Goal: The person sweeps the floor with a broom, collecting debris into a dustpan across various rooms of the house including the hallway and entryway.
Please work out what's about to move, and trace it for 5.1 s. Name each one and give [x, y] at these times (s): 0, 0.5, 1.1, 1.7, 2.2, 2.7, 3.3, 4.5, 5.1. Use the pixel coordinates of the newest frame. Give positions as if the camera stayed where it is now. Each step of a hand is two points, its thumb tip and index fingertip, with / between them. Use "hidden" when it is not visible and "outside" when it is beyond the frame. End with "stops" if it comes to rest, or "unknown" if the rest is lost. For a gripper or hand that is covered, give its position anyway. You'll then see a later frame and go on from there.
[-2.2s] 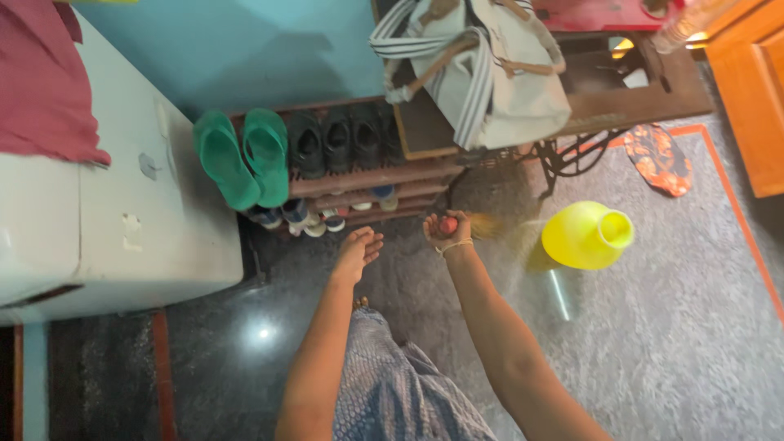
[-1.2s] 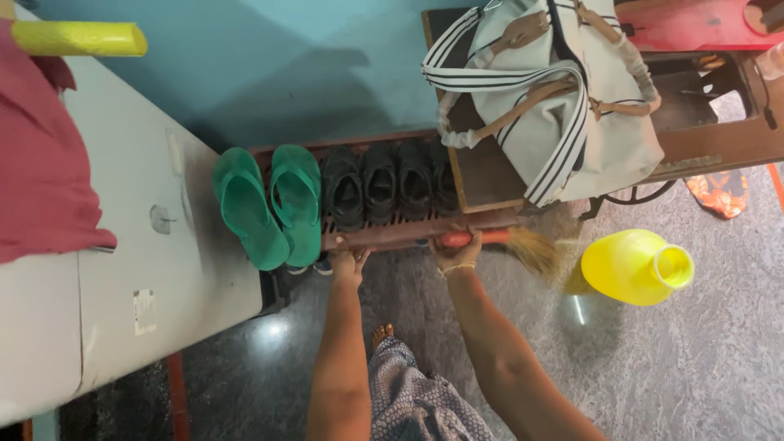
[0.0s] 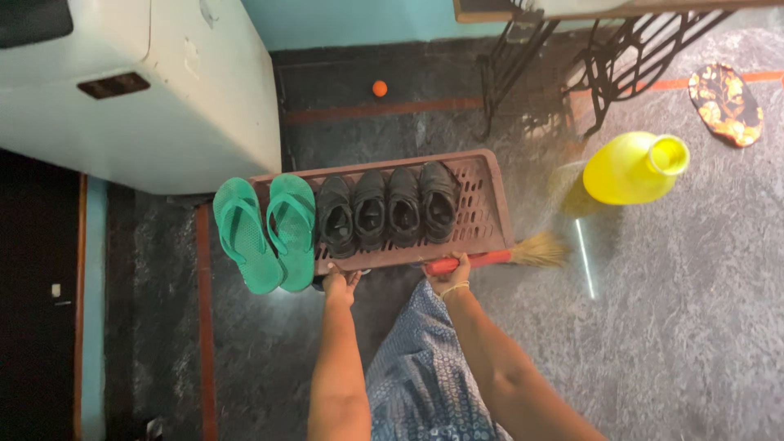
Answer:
grass broom with red handle: [503, 256] [535, 234] [470, 120] [475, 144] [426, 138] [421, 149] [461, 142] [491, 156] [487, 172]
brown plastic shoe rack: [374, 218] [373, 208] [496, 217] stops
green flip-flop: [246, 235] [405, 184] stops
green flip-flop: [292, 232] [397, 207] stops
small orange ball: [380, 88] [380, 88] [380, 88] [380, 88] [380, 88] [507, 92] [489, 167] [454, 204] hidden
left hand: [329, 258]/[344, 259] [339, 214]/[316, 218] [394, 163]/[378, 163] [388, 183]/[369, 184] [388, 181]/[369, 180] [394, 168]/[377, 167] [391, 161]/[375, 157] [394, 159]/[386, 155] [398, 174]/[391, 171]
right hand: [456, 246]/[446, 243] [511, 196]/[504, 199] [458, 129]/[451, 133] [466, 171]/[462, 176] [448, 158]/[452, 166] [436, 205]/[435, 204] [430, 176]/[433, 180] [491, 165]/[485, 170] [534, 158]/[536, 163]

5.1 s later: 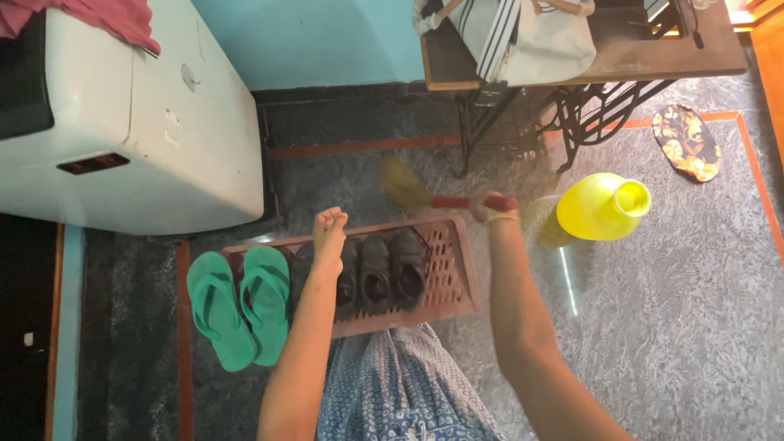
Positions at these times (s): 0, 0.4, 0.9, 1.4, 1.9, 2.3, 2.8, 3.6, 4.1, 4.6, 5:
grass broom with red handle: [441, 202] [467, 206] [517, 247] [484, 307] [508, 305] [527, 240] [539, 219] [541, 236] [541, 235] [527, 227] [511, 209]
brown plastic shoe rack: [355, 282] [355, 282] [355, 282] [343, 303] [347, 321] [388, 249] [420, 200] [435, 238] [440, 233] [426, 206] [418, 146]
green flip-flop: [220, 310] [220, 310] [220, 310] [220, 310] [194, 384] [274, 297] [309, 226] [326, 288] [337, 274] [321, 241] [308, 157]
green flip-flop: [266, 304] [266, 304] [266, 304] [266, 304] [249, 367] [315, 287] [348, 215] [371, 278] [379, 275] [360, 235] [345, 138]
left hand: [344, 214]/[339, 209] [344, 232]/[340, 227] [338, 272]/[333, 266] [317, 329]/[271, 333] [321, 341]/[288, 321] [360, 305]/[315, 294] [366, 271]/[318, 259] [309, 289]/[321, 289] [343, 293]/[324, 277] [321, 243]/[311, 254] [316, 163]/[301, 173]
right hand: [485, 186]/[488, 191] [449, 231]/[452, 234] [456, 255]/[454, 258] [438, 278]/[432, 279] [440, 280]/[431, 276] [468, 227]/[460, 224] [475, 195]/[466, 197] [484, 225]/[476, 218] [490, 231]/[483, 223] [478, 220]/[473, 221] [462, 190]/[455, 191]

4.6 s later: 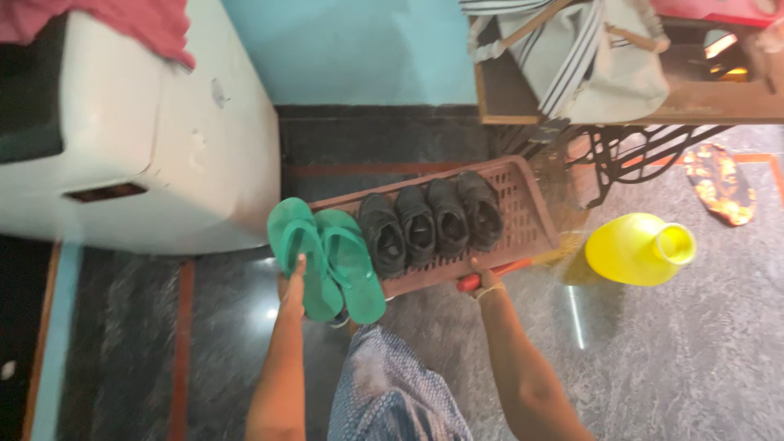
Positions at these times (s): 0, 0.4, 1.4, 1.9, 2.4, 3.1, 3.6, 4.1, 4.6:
grass broom with red handle: [521, 265] [507, 244] [505, 176] [472, 200] [436, 264] [467, 335] [490, 262] [588, 235] [614, 191]
brown plastic shoe rack: [423, 236] [421, 182] [410, 120] [412, 42] stops
green flip-flop: [304, 258] [301, 172] [288, 120] [259, 71] outside stops
green flip-flop: [350, 266] [345, 174] [335, 111] outside stops
left hand: [303, 256]/[291, 265] [308, 170]/[291, 178] [302, 118]/[266, 108] [309, 125]/[282, 93] [374, 238]/[364, 216] [423, 295]/[421, 275] [467, 240]/[468, 224] [527, 214]/[525, 200] [553, 207]/[549, 194]
right hand: [471, 251]/[465, 250] [459, 218]/[451, 218] [450, 155]/[448, 160] [425, 201]/[424, 209] [439, 309]/[436, 319] [508, 415]/[509, 403] [492, 352]/[500, 344] [565, 279]/[569, 286] [601, 229]/[596, 239]

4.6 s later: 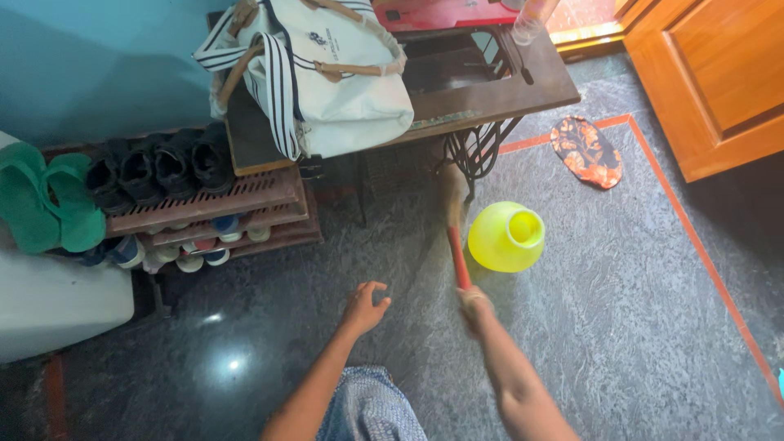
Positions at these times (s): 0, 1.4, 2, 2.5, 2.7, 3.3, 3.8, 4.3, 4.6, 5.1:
grass broom with red handle: [457, 245] [419, 167] [419, 177] [456, 233] [451, 260] [461, 265] [522, 327] [517, 363] [542, 325] [586, 288]
left hand: [386, 302]/[381, 287] [372, 208]/[368, 197] [388, 216]/[386, 204] [410, 244]/[406, 233] [426, 269]/[423, 257] [432, 302]/[428, 290] [451, 315]/[451, 300] [462, 318]/[463, 307] [499, 332]/[499, 322] [521, 297]/[517, 287]
right hand: [456, 288]/[460, 297] [438, 180]/[428, 177] [426, 210]/[429, 213] [472, 268]/[467, 269] [439, 327]/[441, 320] [433, 315]/[432, 321] [555, 354]/[546, 353] [540, 409]/[532, 408] [510, 375]/[509, 376] [550, 331]/[550, 329]

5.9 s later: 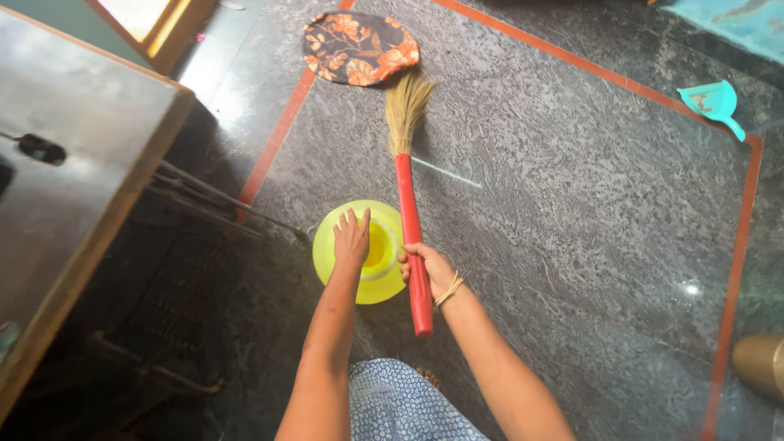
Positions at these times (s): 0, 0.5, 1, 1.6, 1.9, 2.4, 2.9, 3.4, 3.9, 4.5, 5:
grass broom with red handle: [405, 184] [405, 179] [383, 225] [465, 316] [450, 337] [572, 363] [653, 427] [462, 333] [521, 207] [550, 183] [498, 228]
yellow plastic water pot: [365, 251] [359, 237] [300, 309] [290, 340] stops
left hand: [362, 227]/[364, 210] [336, 222]/[336, 221] [282, 338]/[283, 345] [316, 347]/[313, 334] [356, 369]/[353, 351] [433, 417]/[432, 394] [473, 412]/[471, 389] [528, 346]/[520, 329] [515, 292]/[503, 277] [477, 239]/[470, 228] [493, 189]/[490, 181]
right hand: [408, 246]/[404, 251] [405, 253]/[405, 253] [403, 314]/[408, 323] [518, 405]/[526, 372] outside/[515, 425] outside outside [561, 415]/[564, 394] [551, 304]/[565, 290] [561, 241]/[563, 246] [575, 291]/[581, 275]

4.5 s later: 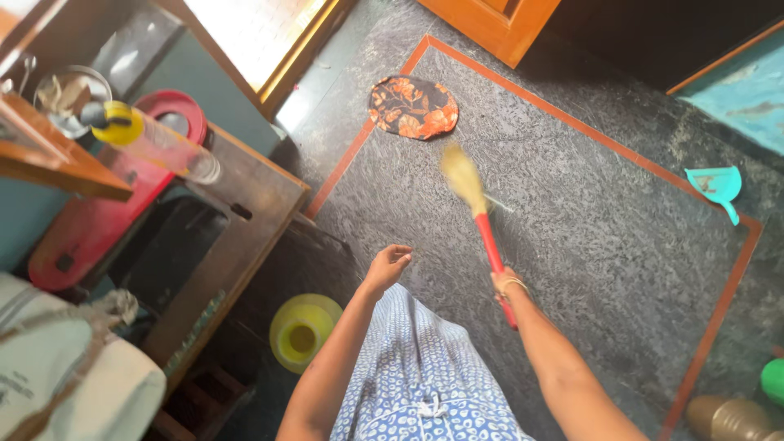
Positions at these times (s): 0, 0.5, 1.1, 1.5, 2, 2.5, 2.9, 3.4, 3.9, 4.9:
grass broom with red handle: [484, 225] [446, 255] [492, 266] [559, 288] [490, 265] [475, 257] [526, 192] [487, 228] [478, 169] [374, 141]
left hand: [408, 257]/[408, 250] [428, 226]/[431, 221] [470, 230]/[475, 226] [479, 264]/[484, 261] [450, 257]/[454, 254] [451, 236]/[455, 233] [457, 221]/[460, 217] [477, 207]/[476, 203] [456, 189]/[455, 188] [358, 134]/[358, 134]
right hand: [488, 268]/[493, 273] [493, 306]/[503, 296] [539, 325]/[551, 322] [524, 375]/[539, 384] [456, 271]/[452, 279] [442, 261]/[441, 263] [504, 225]/[499, 234] [534, 283]/[542, 276] [517, 237]/[530, 229] [422, 143]/[422, 138]

